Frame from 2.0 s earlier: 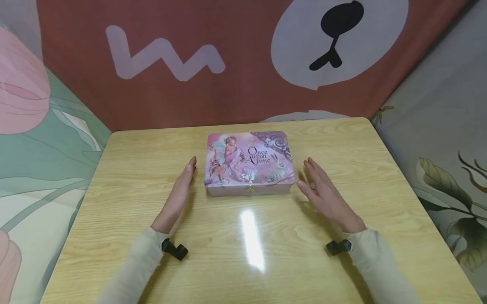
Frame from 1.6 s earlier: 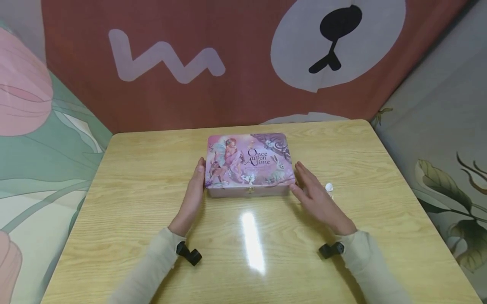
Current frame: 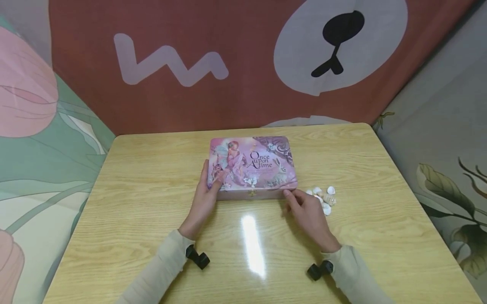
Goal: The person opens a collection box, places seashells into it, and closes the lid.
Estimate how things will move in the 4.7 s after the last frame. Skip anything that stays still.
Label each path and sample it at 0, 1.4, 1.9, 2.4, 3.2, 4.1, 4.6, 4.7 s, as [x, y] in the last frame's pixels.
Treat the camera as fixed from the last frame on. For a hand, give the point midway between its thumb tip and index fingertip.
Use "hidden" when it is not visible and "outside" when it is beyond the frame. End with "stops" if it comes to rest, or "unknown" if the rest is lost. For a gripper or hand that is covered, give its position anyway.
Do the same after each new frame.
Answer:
left hand: [215, 166] [215, 167] [221, 172] [222, 174] [222, 169] [219, 164] [216, 159] [216, 159]
right hand: [287, 198] [254, 202] [255, 202] [255, 202] [303, 188] [299, 164] stops

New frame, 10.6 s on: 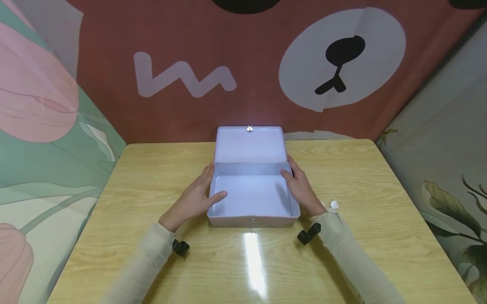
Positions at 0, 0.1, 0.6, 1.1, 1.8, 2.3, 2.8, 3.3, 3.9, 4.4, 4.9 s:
small round white shell: [334, 204] [334, 204] [334, 204] [334, 204] [334, 204] [334, 204] [334, 202] [337, 193] [317, 179] [292, 173] [271, 175]
left hand: [221, 178] [221, 182] [220, 196] stops

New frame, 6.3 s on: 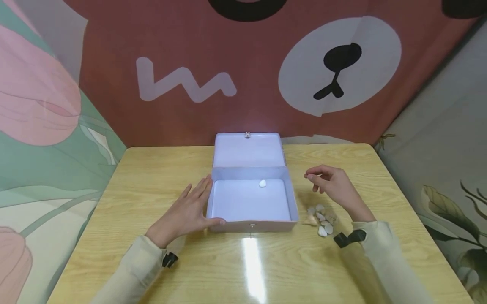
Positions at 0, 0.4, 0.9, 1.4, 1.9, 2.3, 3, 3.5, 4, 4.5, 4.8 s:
white and brown conch shell: [330, 217] [330, 217] [330, 217] [330, 217] [332, 218] [331, 217] [333, 213] [331, 208] [323, 197] [310, 187] [301, 186]
right hand: [308, 175] [319, 186] [319, 199] [322, 204] [329, 212] [329, 215] [333, 210] [332, 203] [326, 191] [313, 182] [305, 180]

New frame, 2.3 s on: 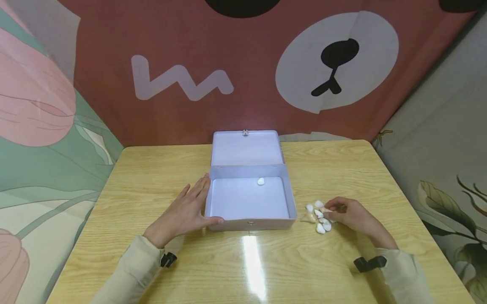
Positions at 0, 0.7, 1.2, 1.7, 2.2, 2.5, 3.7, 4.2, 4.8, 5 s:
white and brown conch shell: [330, 214] [331, 211] [329, 205] [321, 194] [308, 185] [299, 184] [279, 178] [270, 180] [263, 181] [262, 181]
right hand: [327, 212] [331, 207] [330, 200] [324, 189] [311, 180] [303, 177] [282, 173] [274, 174] [269, 176] [268, 176]

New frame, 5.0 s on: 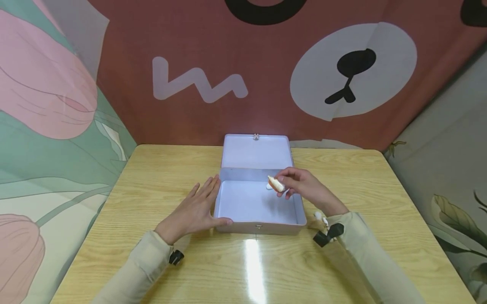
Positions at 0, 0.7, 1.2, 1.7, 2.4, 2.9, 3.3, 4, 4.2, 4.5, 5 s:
white and brown conch shell: [275, 184] [255, 193] stops
right hand: [279, 180] [281, 180] [293, 176] [313, 176] [330, 187] [333, 194] [331, 201] [328, 207] stops

